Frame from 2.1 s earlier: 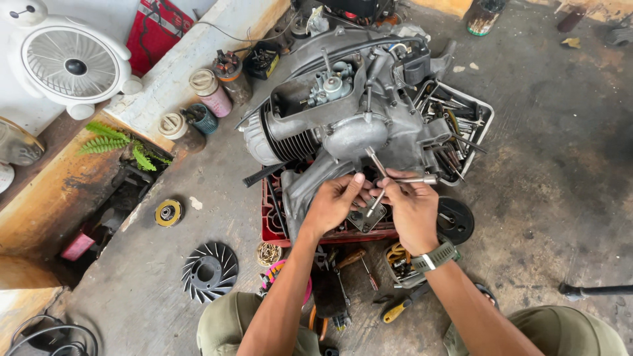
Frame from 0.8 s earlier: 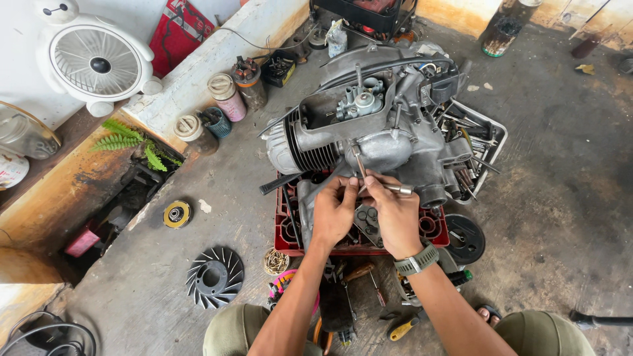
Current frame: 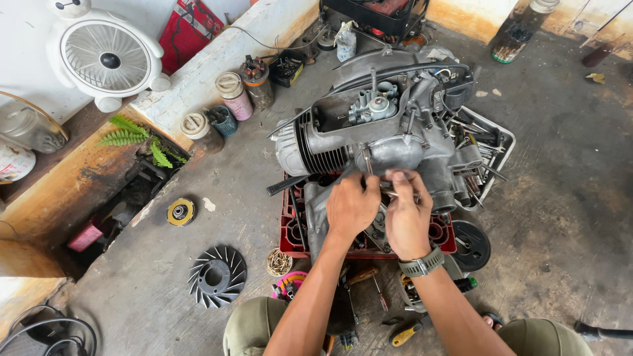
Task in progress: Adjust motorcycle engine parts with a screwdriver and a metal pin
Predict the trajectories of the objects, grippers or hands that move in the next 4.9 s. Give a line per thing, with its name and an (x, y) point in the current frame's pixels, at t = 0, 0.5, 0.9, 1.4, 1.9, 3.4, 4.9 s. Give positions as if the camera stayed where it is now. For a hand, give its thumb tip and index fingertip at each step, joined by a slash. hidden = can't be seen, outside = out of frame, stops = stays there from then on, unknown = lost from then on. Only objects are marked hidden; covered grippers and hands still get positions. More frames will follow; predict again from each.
left hand: (371, 177)/(369, 193) (372, 169)/(373, 192) (366, 171)/(379, 190) (368, 163)/(377, 178) (366, 163)/(375, 175) (373, 169)/(373, 173) (375, 171)/(374, 171)
right hand: (399, 172)/(389, 176) (401, 171)/(399, 205) (364, 171)/(369, 196) (390, 200)/(363, 216) (382, 191)/(365, 199) (371, 198)/(362, 189) (375, 200)/(373, 187)

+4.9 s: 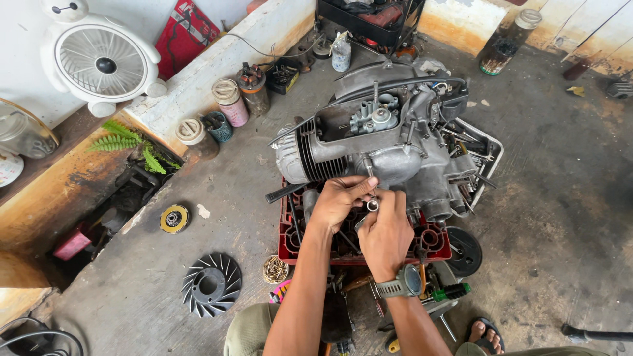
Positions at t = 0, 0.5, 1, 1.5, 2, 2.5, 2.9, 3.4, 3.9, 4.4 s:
right hand: (378, 208)/(376, 195) (380, 197)/(365, 208) (371, 206)/(378, 187) (384, 204)/(355, 208) (359, 198)/(374, 197) (382, 214)/(362, 220) (373, 199)/(374, 205) (386, 216)/(365, 224) (380, 201)/(373, 206) (380, 217)/(380, 213)

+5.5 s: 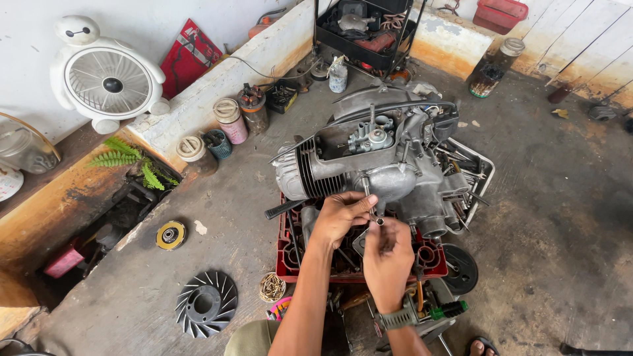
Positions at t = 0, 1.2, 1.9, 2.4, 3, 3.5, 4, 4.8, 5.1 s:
Y-shaped metal socket wrench: (374, 213) (378, 214) (378, 213) (378, 213) (377, 212) (372, 211) (372, 214) (431, 215) (435, 211)
left hand: (376, 200)/(373, 200) (375, 200)/(377, 200) (376, 200)/(377, 202) (375, 199)/(380, 199) (377, 197)/(378, 198) (372, 197)/(378, 199) (376, 198)/(373, 203) (436, 206)/(432, 203) (436, 202)/(433, 200)
right hand: (373, 226)/(378, 223) (372, 222)/(377, 222) (388, 227)/(366, 235) (376, 220)/(381, 210) (385, 226)/(361, 235) (375, 215)/(368, 224) (376, 222)/(376, 214) (433, 218)/(431, 222) (437, 210)/(434, 215)

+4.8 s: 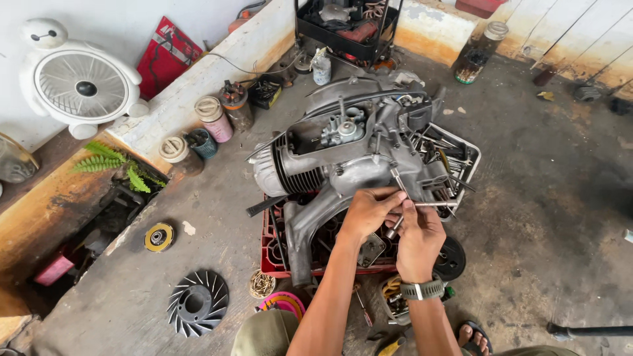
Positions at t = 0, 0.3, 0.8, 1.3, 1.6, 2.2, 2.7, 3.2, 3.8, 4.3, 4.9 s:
left hand: (411, 195)/(409, 192) (412, 191)/(411, 189) (405, 190)/(393, 193) (402, 189)/(407, 214) (396, 179)/(407, 210) (405, 192)/(416, 217) (403, 180)/(408, 190) (404, 179)/(401, 188) (411, 181)/(407, 186) (407, 179)/(406, 182) (405, 179)/(411, 183)
right hand: (412, 206)/(410, 211) (414, 199)/(412, 203) (407, 198)/(404, 200) (419, 196)/(430, 197) (412, 196)/(424, 196) (406, 199)/(421, 204) (409, 207)/(428, 189) (399, 199)/(405, 184) (399, 208)/(412, 183) (407, 203)/(410, 180) (410, 208)/(388, 217)

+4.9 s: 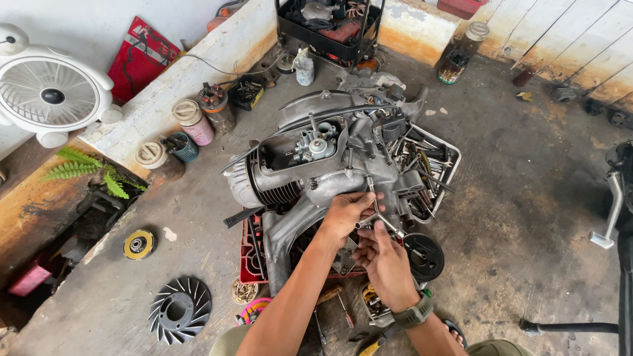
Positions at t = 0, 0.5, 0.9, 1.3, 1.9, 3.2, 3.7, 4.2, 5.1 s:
right hand: (379, 225)/(359, 233) (372, 218)/(371, 216) (383, 223)/(382, 225) (385, 217)/(375, 229) (380, 223)/(384, 223) (377, 216)/(370, 222) (382, 226)/(387, 228) (377, 219)/(373, 220) (379, 218)/(375, 225)

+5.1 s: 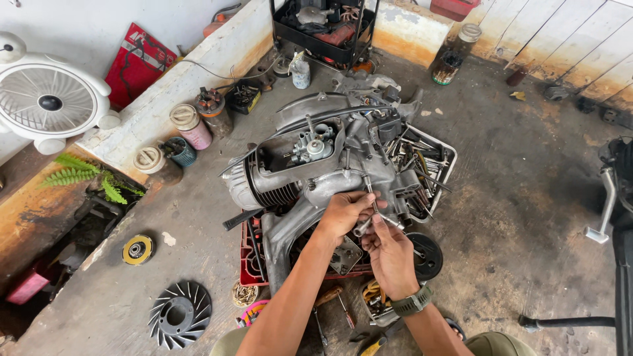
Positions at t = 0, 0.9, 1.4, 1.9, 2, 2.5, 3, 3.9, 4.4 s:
right hand: (376, 218)/(373, 224) (372, 220)/(370, 219) (379, 233)/(379, 224) (379, 218)/(377, 221) (379, 223)/(379, 226) (381, 217)/(374, 222) (377, 222)/(378, 214) (380, 218)/(382, 212) (380, 215)/(368, 225)

